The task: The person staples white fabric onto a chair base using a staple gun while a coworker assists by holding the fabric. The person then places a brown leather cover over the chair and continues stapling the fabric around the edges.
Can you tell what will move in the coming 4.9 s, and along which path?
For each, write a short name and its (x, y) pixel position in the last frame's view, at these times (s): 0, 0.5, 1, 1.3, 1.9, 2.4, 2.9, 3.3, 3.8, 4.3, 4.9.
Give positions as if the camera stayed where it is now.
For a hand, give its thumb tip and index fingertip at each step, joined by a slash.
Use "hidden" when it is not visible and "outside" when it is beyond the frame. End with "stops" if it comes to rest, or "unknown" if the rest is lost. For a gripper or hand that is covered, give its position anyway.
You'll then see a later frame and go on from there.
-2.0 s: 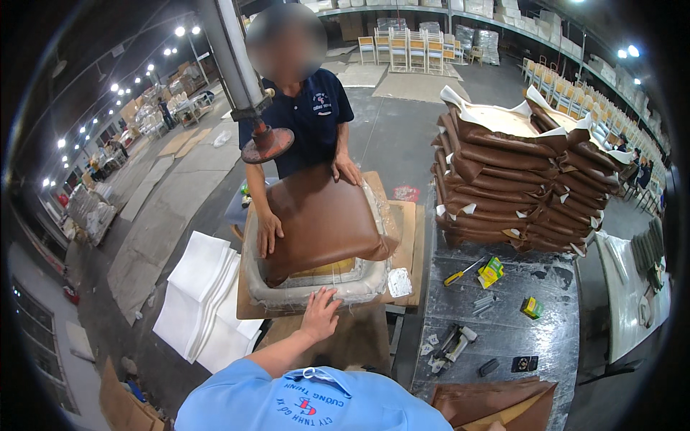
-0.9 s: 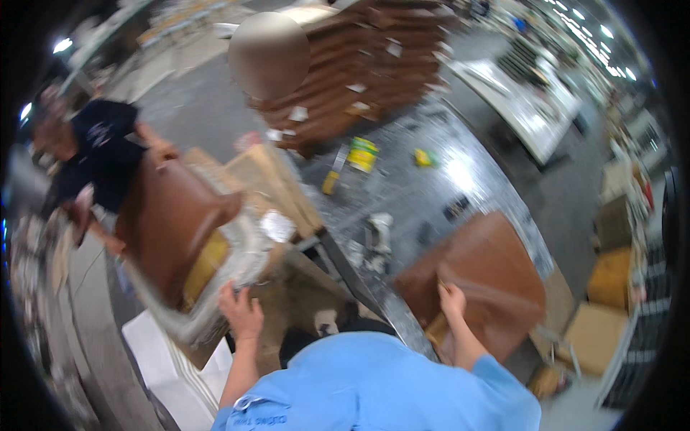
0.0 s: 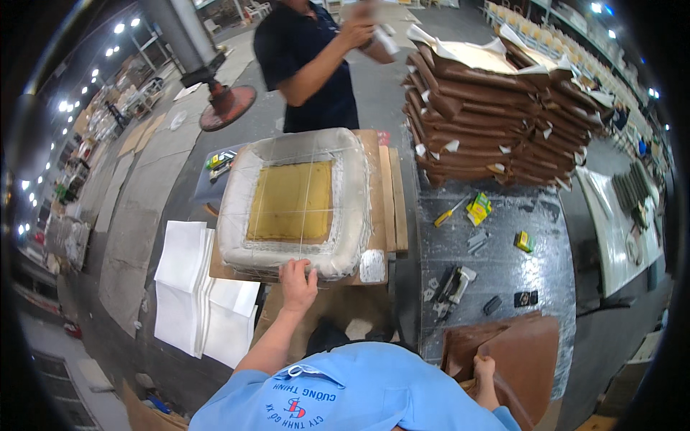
brown leather sheet with tan backing: (517, 364) (526, 352) (499, 353) (450, 301) (407, 277) (311, 276) (289, 262) (274, 228) (292, 207) (299, 217) (298, 210)
left hand: (317, 272)/(310, 261) (350, 268)/(343, 243) (333, 278)/(331, 252) (329, 283)/(324, 255) (316, 288)/(323, 268) (228, 318)/(225, 305) (192, 304)/(197, 297) (182, 241)/(190, 238) (202, 185)/(203, 188) (223, 254)/(217, 255) (244, 275)/(244, 269)
right hand: (474, 357)/(478, 360) (485, 352)/(484, 354) (526, 333)/(521, 331) (501, 318)/(495, 308) (433, 260)/(423, 249) (441, 216)/(430, 206) (413, 153)/(409, 147) (371, 128)/(373, 124) (323, 101)/(323, 98) (365, 149)/(370, 141) (391, 185)/(396, 192)

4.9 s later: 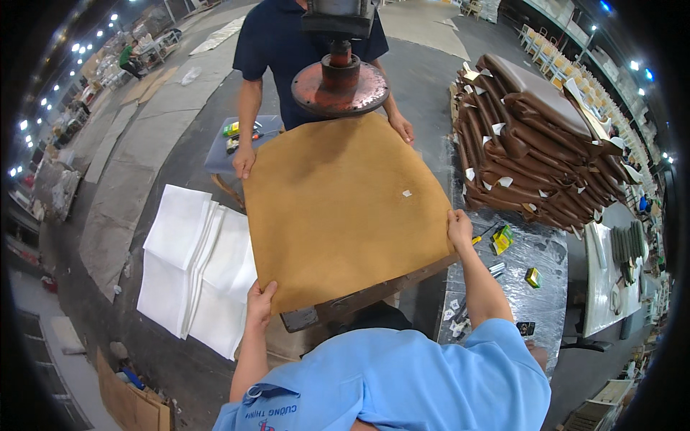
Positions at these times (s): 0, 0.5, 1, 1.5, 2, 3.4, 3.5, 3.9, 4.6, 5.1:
brown leather sheet with tan backing: (345, 213) (342, 210) (318, 201) stops
left hand: (276, 280)/(275, 270) (276, 278)/(276, 272) (280, 298)/(276, 296) (209, 335)/(211, 335) (193, 304)/(197, 306) (173, 243)/(178, 245) (170, 242)/(175, 244) (179, 254)/(184, 258) (177, 249)/(184, 252) (172, 227)/(178, 226)
right hand: (448, 208)/(449, 215) (451, 208)/(452, 214) (358, 238)/(357, 228) (287, 276)/(291, 270) (293, 273)/(302, 274) (213, 316)/(214, 319) (214, 317)/(215, 320) (216, 317)/(217, 320) (218, 313)/(219, 315) (216, 308)/(217, 311)

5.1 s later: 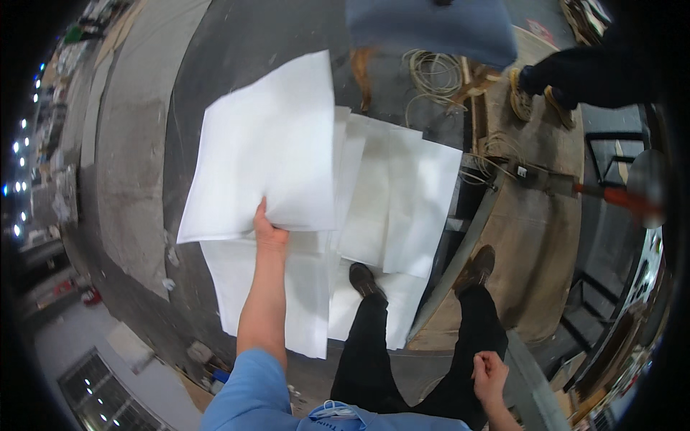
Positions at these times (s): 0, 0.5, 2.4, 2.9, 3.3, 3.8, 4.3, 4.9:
plywood seat base with white foam: (267, 156) (220, 122) hidden hidden hidden hidden hidden hidden
left hand: (259, 194)/(272, 185) (135, 187)/(148, 174) unknown
right hand: (476, 357)/(476, 359) (459, 344)/(469, 328) unknown

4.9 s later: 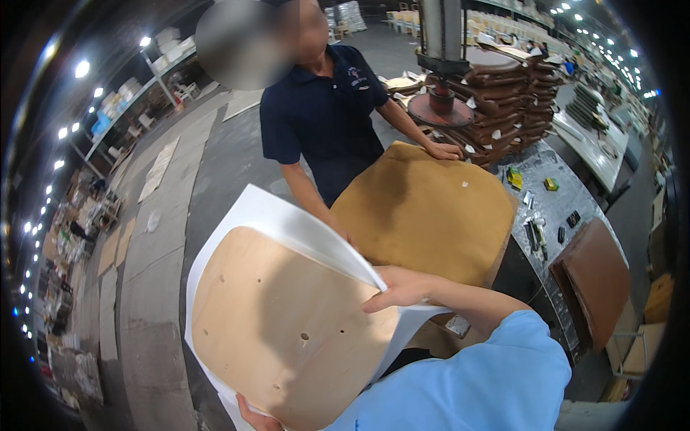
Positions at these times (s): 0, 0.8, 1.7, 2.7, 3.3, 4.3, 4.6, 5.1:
plywood seat base with white foam: (289, 321) (358, 304) (425, 229) (424, 214) (427, 218) (419, 220) (421, 220) (425, 222)
right hand: (365, 311)/(349, 288) (456, 281)/(431, 261) (493, 194)/(478, 190) (486, 180)/(478, 184) (492, 193)/(483, 194) (482, 189)/(480, 185) (483, 188)/(480, 184) (482, 183)/(480, 179)

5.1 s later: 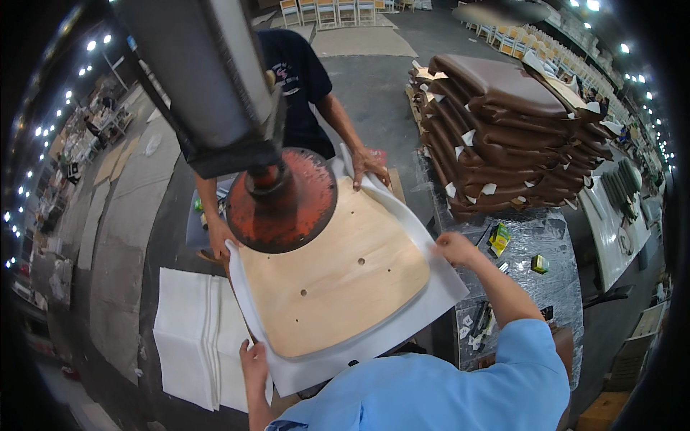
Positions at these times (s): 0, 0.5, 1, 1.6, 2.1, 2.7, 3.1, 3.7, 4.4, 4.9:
left hand: (262, 339)/(255, 338) (264, 341)/(265, 341) (277, 355)/(286, 363) (260, 323)/(265, 330) (259, 320)/(263, 329) (256, 316)/(260, 325) (257, 318)/(261, 326) (260, 319)/(263, 327) (261, 317)/(267, 329) (291, 284)/(286, 275)
right hand: (428, 250)/(433, 242) (421, 248)/(423, 249) (426, 256)/(424, 258) (415, 237)/(422, 243) (419, 241)/(424, 248) (418, 244)/(424, 250) (417, 240)/(422, 248) (423, 235)/(426, 247) (419, 244)/(426, 252) (356, 253)/(352, 230)

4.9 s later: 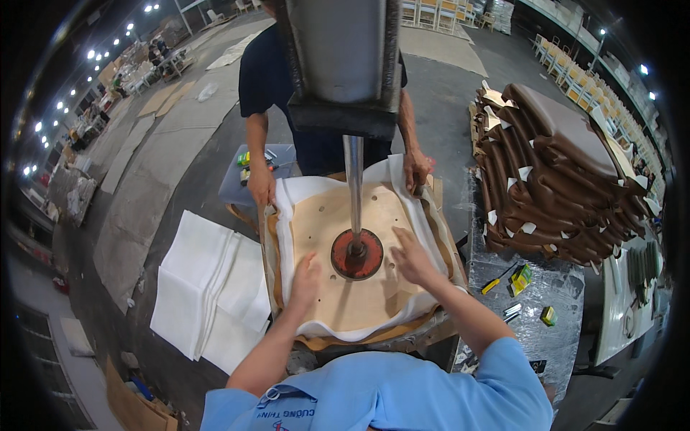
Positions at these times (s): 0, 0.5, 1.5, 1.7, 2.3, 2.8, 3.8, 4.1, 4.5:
left hand: (318, 263)/(316, 252) (308, 283)/(298, 260) (316, 266)/(305, 246) (330, 284)/(320, 262) (295, 274)/(282, 257) (260, 318)/(254, 313) (316, 335)/(335, 349) (319, 327)/(342, 348) (313, 332)/(331, 351)
right hand: (391, 250)/(393, 227) (426, 259)/(427, 240) (390, 231)/(397, 211) (402, 271)/(405, 251) (414, 264)/(420, 242) (410, 306)/(412, 285) (397, 323)/(385, 334) (388, 315)/(378, 340) (380, 323)/(375, 343)

